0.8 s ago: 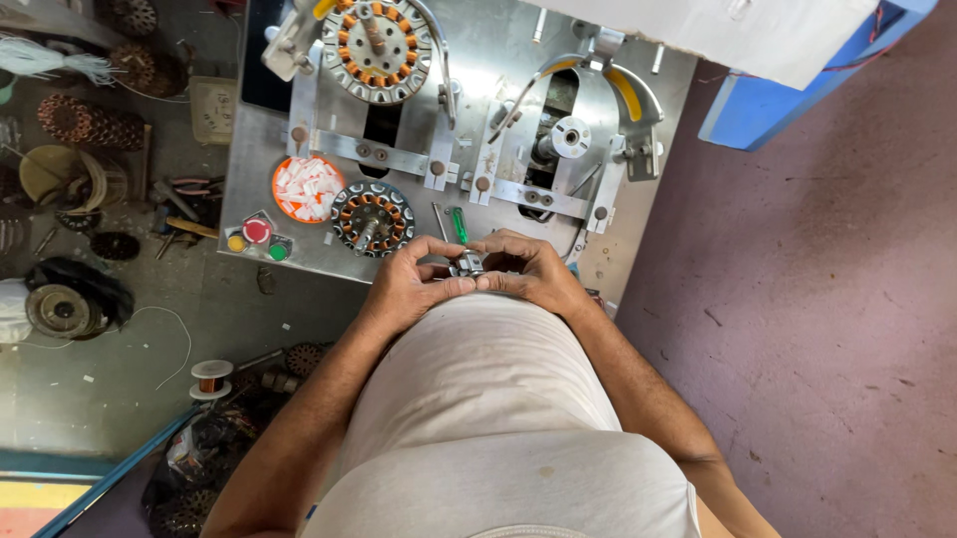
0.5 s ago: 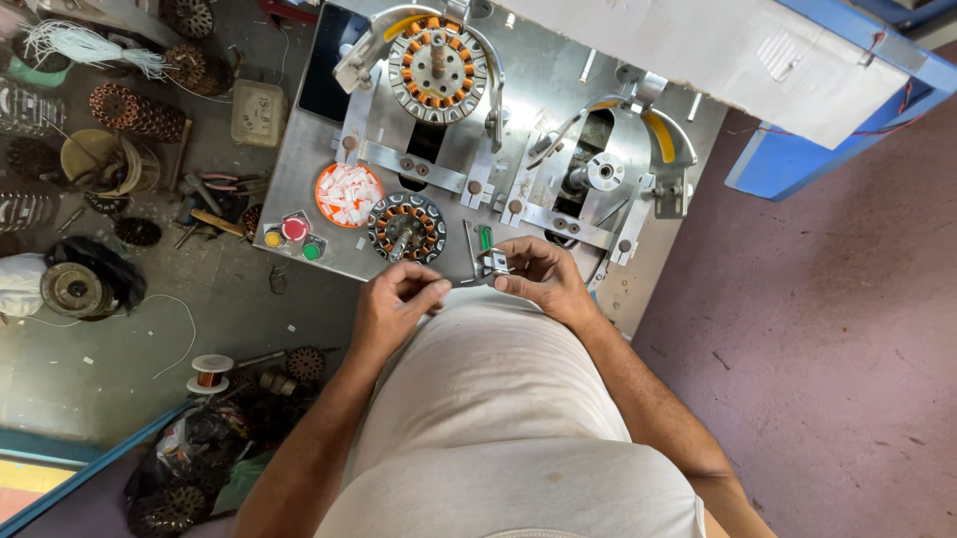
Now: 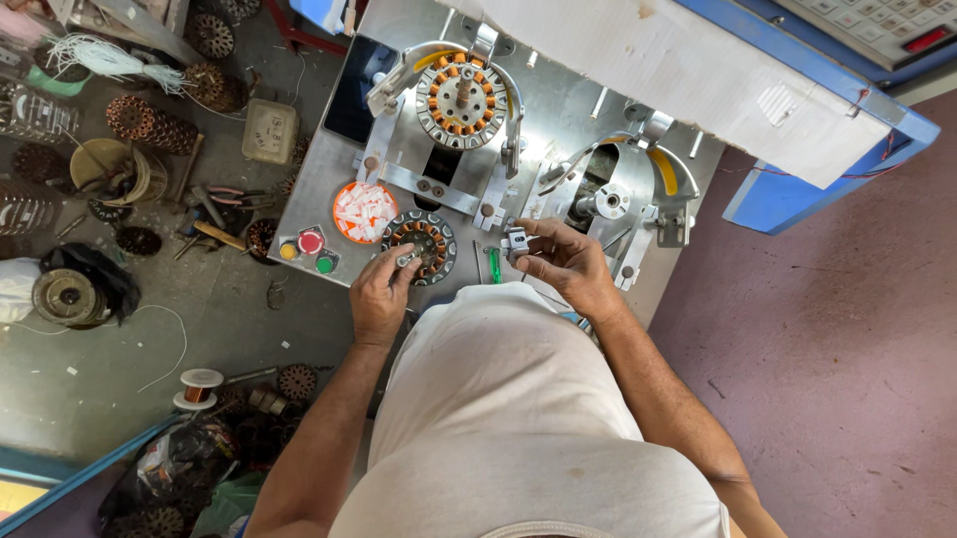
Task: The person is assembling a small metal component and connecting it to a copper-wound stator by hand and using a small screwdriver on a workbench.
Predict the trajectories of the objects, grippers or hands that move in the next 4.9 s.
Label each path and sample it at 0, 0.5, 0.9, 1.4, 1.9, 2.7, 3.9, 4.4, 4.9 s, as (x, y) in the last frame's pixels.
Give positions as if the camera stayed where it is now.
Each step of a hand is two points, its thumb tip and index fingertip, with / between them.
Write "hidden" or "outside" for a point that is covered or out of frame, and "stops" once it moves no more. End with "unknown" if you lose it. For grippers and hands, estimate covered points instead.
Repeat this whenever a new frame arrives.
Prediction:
small metal bracket component: (516, 242) (537, 247) (554, 249) (565, 251) (586, 262) (621, 299) (616, 282) (596, 238) (575, 191)
black-rimmed copper-wound stator with shaft: (417, 248) (457, 278) (477, 277) (491, 286) (514, 294) (529, 306) (526, 297) (512, 272) (488, 234)
left hand: (419, 260)/(410, 246) (436, 258)/(440, 245) (461, 254)/(469, 238) (494, 262)/(496, 243) (531, 284)/(526, 263) (581, 406)/(595, 365) (576, 371)/(580, 323) (515, 238)/(521, 216) (467, 150)/(488, 152)
right hand: (519, 263)/(516, 225) (549, 272)/(545, 225) (566, 274)/(563, 227) (575, 280)/(577, 232) (595, 293)/(602, 240) (628, 317)/(640, 271) (618, 302)/(636, 255) (610, 269)/(616, 211) (593, 209)/(590, 176)

